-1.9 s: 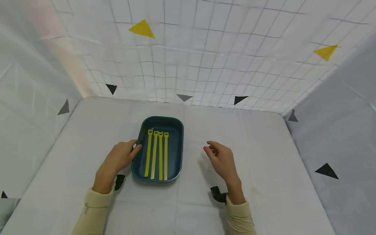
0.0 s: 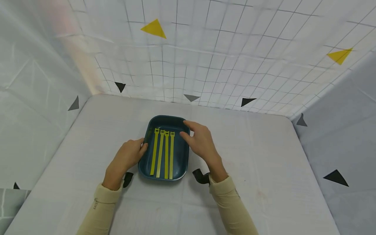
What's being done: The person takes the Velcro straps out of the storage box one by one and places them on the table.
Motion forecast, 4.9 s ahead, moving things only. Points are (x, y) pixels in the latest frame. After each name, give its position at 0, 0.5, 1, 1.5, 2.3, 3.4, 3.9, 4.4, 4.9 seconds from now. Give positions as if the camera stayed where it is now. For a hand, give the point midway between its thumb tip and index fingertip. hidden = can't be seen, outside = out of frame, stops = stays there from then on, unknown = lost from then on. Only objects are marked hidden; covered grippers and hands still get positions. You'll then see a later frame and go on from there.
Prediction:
right hand: (186, 128) (179, 126) (173, 125) (168, 122) (160, 122) (160, 129) (159, 132) (158, 135) (158, 138)

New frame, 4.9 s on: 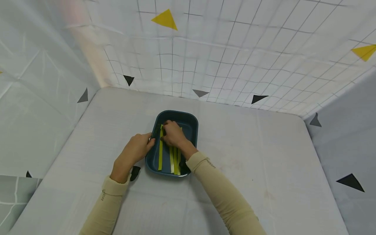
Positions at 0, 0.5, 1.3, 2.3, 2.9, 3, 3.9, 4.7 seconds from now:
yellow Velcro strap: (161, 148) (164, 148) (160, 142) (162, 137) (164, 135) (164, 135) (171, 132) (177, 133)
right hand: (165, 133) (164, 132) (164, 129) (168, 127) (170, 124) (170, 123) (178, 120) (184, 120)

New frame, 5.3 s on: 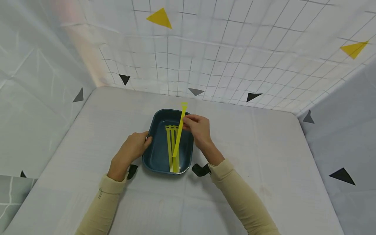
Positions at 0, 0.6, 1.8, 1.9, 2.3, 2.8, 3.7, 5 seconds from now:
yellow Velcro strap: (180, 130) (189, 131) (201, 136) (203, 136) (206, 138) (206, 141) (208, 147) (211, 150)
right hand: (187, 117) (196, 119) (209, 125) (209, 126) (212, 127) (213, 130) (214, 136) (215, 138)

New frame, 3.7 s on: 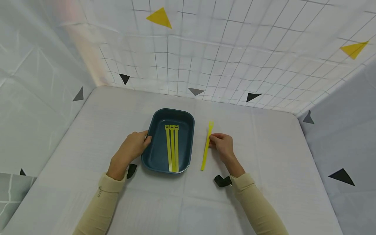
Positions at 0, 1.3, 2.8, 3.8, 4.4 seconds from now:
right hand: (213, 136) (215, 138) (212, 126) (195, 113) (186, 113)

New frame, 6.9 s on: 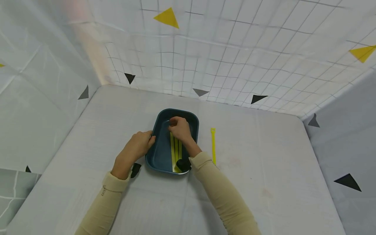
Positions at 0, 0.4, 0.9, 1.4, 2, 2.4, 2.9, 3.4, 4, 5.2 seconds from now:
yellow Velcro strap: (173, 148) (173, 148) (173, 148) (171, 148) (174, 147) (173, 148) (171, 146) (171, 145) (167, 142) (175, 135)
right hand: (173, 124) (173, 124) (171, 125) (172, 126) (171, 128) (170, 129) (169, 125) (173, 127) (170, 124) (178, 117)

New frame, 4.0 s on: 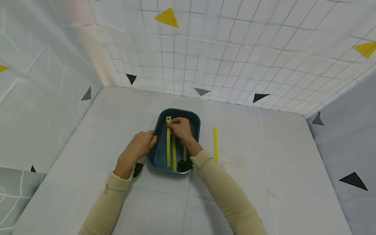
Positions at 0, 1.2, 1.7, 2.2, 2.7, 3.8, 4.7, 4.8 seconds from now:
yellow Velcro strap: (169, 142) (176, 134) (179, 136) (186, 133) (191, 134) (211, 135) (221, 142) (223, 143)
right hand: (172, 123) (179, 117) (181, 118) (189, 117) (195, 116) (213, 116) (223, 124) (225, 125)

